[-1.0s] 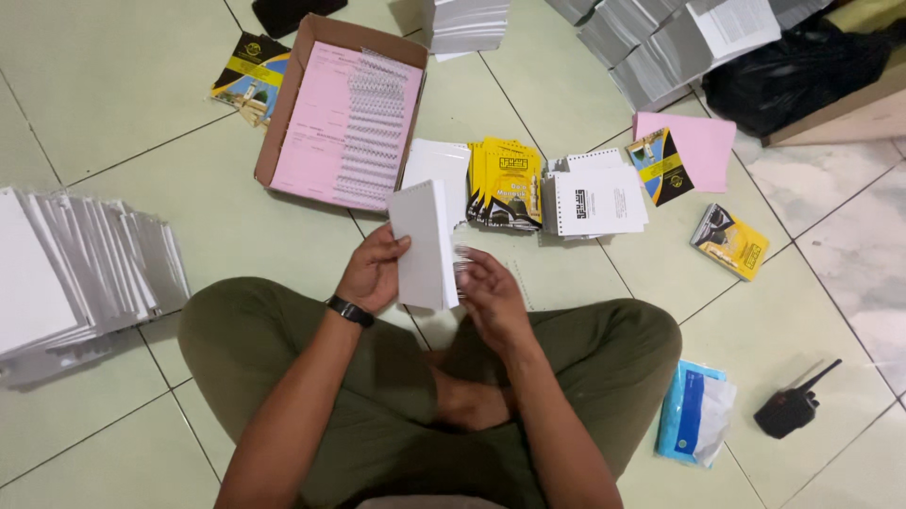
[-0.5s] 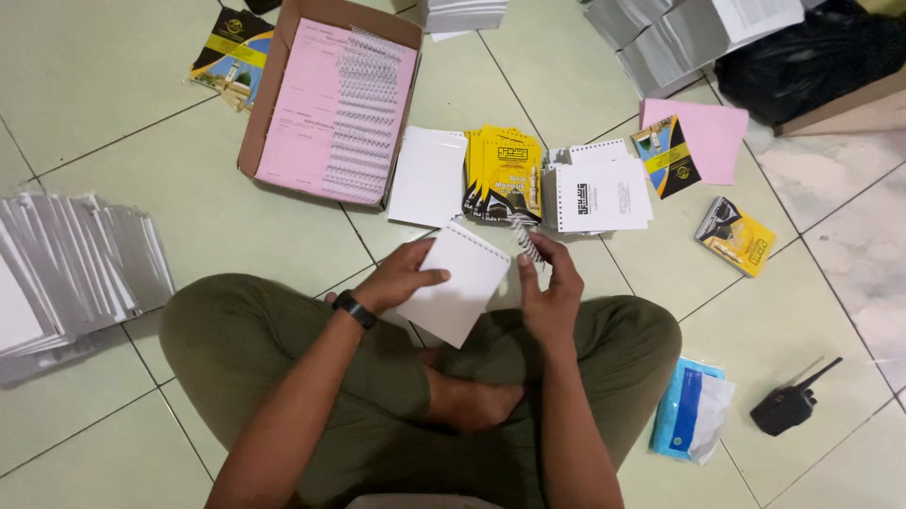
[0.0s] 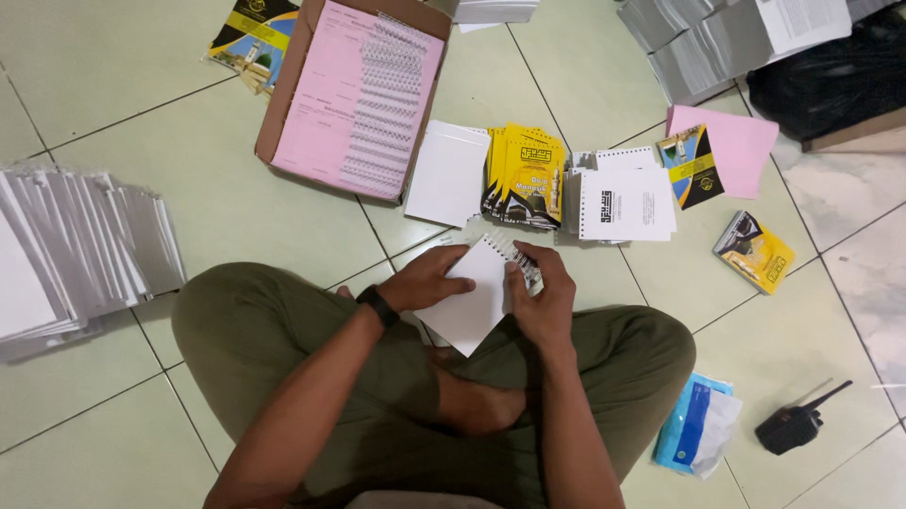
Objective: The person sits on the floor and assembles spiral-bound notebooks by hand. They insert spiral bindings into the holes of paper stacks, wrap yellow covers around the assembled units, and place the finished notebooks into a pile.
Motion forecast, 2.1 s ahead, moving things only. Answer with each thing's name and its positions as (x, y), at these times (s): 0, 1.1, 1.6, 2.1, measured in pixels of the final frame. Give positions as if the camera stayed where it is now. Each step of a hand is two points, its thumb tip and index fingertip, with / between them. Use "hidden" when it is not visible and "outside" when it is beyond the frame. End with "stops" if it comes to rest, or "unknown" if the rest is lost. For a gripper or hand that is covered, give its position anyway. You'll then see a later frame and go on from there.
white hole-punched paper stack: (469, 296) (408, 241) (427, 244) (451, 268)
white spiral binding wire: (525, 263) (430, 262) (461, 261) (514, 275)
left hand: (478, 288)/(480, 279) (401, 257)/(392, 243) (413, 262)/(410, 243) (443, 273)/(441, 253)
right hand: (516, 270)/(520, 252) (430, 261)/(430, 244) (447, 267)/(451, 261) (500, 276)/(515, 258)

